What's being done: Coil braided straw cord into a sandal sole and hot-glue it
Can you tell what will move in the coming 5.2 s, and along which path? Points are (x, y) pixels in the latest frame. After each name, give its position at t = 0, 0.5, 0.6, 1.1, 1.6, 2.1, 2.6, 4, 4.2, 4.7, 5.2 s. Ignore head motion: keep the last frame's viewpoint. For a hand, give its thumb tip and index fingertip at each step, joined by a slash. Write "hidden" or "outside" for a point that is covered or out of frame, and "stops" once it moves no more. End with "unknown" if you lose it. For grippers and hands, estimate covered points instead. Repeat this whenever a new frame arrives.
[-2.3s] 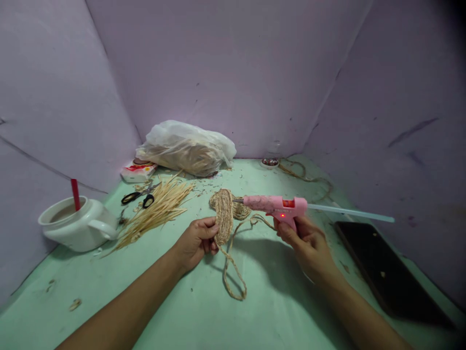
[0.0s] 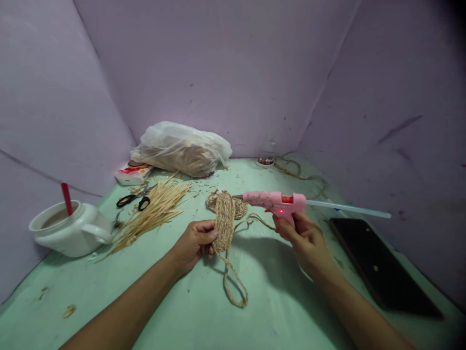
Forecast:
pink hot glue gun: (280, 203) (280, 199) (280, 194) (280, 189) (282, 193) stops
coiled straw sole with trailing cord: (224, 222) (225, 224) (225, 223) (218, 217) (214, 213) (214, 215) (214, 216) (221, 221) (222, 222) (224, 224) (225, 227)
left hand: (225, 233)/(223, 237) (226, 235)/(223, 240) (225, 235)/(222, 238) (222, 227)/(218, 230) (219, 224)/(215, 227) (219, 225)/(214, 230) (219, 226)/(213, 231) (223, 232)/(219, 236) (224, 233)/(221, 236) (225, 234)/(223, 237) (225, 238)/(227, 239)
right hand: (277, 217)/(272, 212) (278, 213)/(275, 217) (283, 206)/(279, 211) (282, 180)/(283, 176) (224, 255)/(226, 246) (234, 247)/(228, 241) (233, 248)/(231, 243) (241, 239)/(236, 238) (241, 237)/(237, 239) (242, 236)/(242, 237) (243, 236)/(243, 237)

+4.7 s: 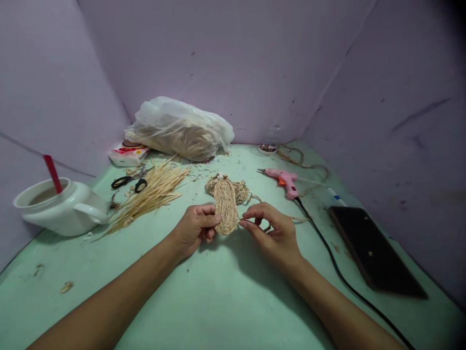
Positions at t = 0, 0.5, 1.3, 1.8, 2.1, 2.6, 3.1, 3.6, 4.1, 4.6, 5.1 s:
coiled straw sole with trailing cord: (226, 207) (226, 210) (228, 216) (223, 225) (217, 228) (220, 228) (217, 229) (215, 230) (216, 230) (215, 230) (218, 225)
left hand: (226, 217)/(224, 220) (227, 221)/(227, 223) (225, 227)/(229, 228) (220, 235)/(218, 238) (212, 234)/(205, 223) (213, 246)/(217, 229) (202, 246)/(211, 238) (200, 247)/(207, 243) (201, 248)/(208, 241) (202, 248)/(209, 239) (214, 237)/(214, 226)
right hand: (243, 220)/(244, 221) (244, 220)/(245, 221) (247, 220)/(247, 227) (235, 229)/(240, 226) (233, 234)/(236, 233) (228, 240)/(232, 237) (238, 257)/(246, 239) (288, 212)/(308, 213) (224, 249)/(230, 252) (224, 235)/(227, 242) (224, 236)/(227, 243)

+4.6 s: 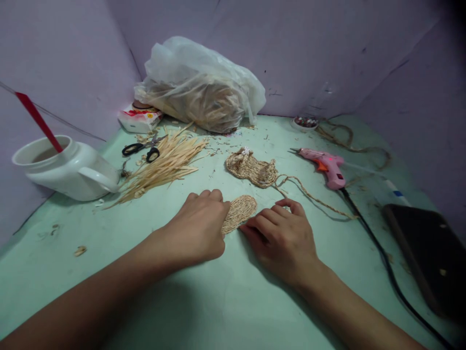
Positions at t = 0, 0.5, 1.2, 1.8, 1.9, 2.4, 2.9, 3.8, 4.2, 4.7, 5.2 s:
left hand: (219, 232)/(226, 222) (233, 221)/(233, 209) (236, 221)/(234, 210) (232, 217)/(234, 205) stops
right hand: (246, 222)/(249, 229) (246, 222)/(249, 230) (253, 219)/(257, 227) (254, 221)/(253, 227) (253, 221)/(254, 227) (257, 222)/(259, 228) (259, 216)/(258, 222) (262, 225)/(261, 230) (262, 217)/(257, 218) (257, 219)/(254, 222) (274, 214)/(278, 219)

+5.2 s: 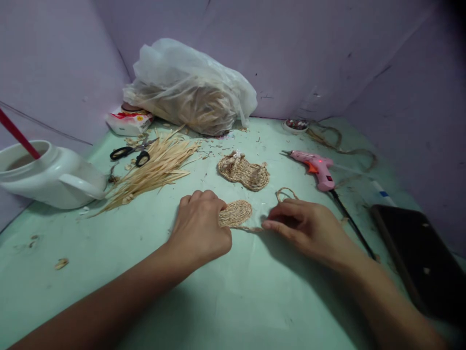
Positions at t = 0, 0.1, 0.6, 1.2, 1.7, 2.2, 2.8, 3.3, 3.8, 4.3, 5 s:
right hand: (265, 219)/(269, 222) (257, 232)/(260, 227) (252, 224)/(249, 226) (255, 218)/(256, 217) (258, 213)/(259, 216) (260, 215)/(256, 214) (255, 213)/(269, 173) (233, 228)/(238, 183) (237, 231)/(242, 185) (250, 226)/(253, 183) (244, 229)/(248, 186)

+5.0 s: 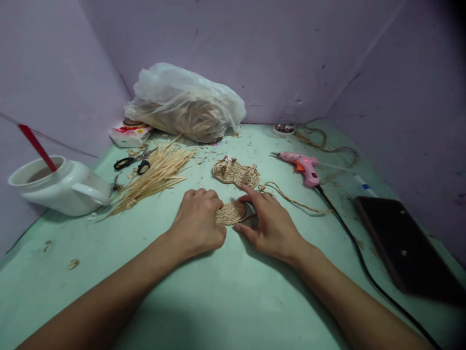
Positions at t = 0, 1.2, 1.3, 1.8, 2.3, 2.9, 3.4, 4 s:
coiled straw sole with trailing cord: (228, 214) (229, 213) (228, 214) (226, 213) (219, 216) (218, 217) (220, 215) (224, 214)
left hand: (220, 221)/(224, 213) (223, 220)/(223, 212) (224, 220)/(224, 212) (220, 221)/(222, 210) (207, 199)/(209, 186) (181, 214)/(193, 214) (184, 207)/(193, 209) (182, 200)/(192, 198)
right hand: (237, 225)/(239, 186) (236, 223)/(236, 186) (236, 223)/(236, 186) (235, 221)/(237, 187) (238, 222)/(241, 187) (227, 222)/(222, 186) (220, 220)/(218, 189) (271, 183)/(279, 164)

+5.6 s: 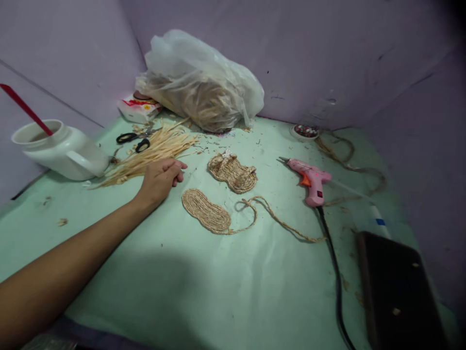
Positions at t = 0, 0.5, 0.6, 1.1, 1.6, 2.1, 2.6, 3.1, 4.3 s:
pink hot glue gun: (310, 177) (310, 177) (310, 177) (310, 177) (310, 177) (310, 177) (310, 177) (313, 176) (292, 202)
coiled straw sole with trailing cord: (206, 211) (206, 211) (206, 211) (209, 211) (217, 215) (213, 214) (207, 216) (205, 217) (200, 197)
left hand: (183, 165)/(188, 170) (184, 167)/(189, 171) (184, 167)/(188, 171) (193, 190)/(197, 183) (211, 228)/(224, 209) (207, 225)/(225, 208) (190, 225)/(218, 213) (184, 220)/(212, 214) (182, 206)/(208, 187)

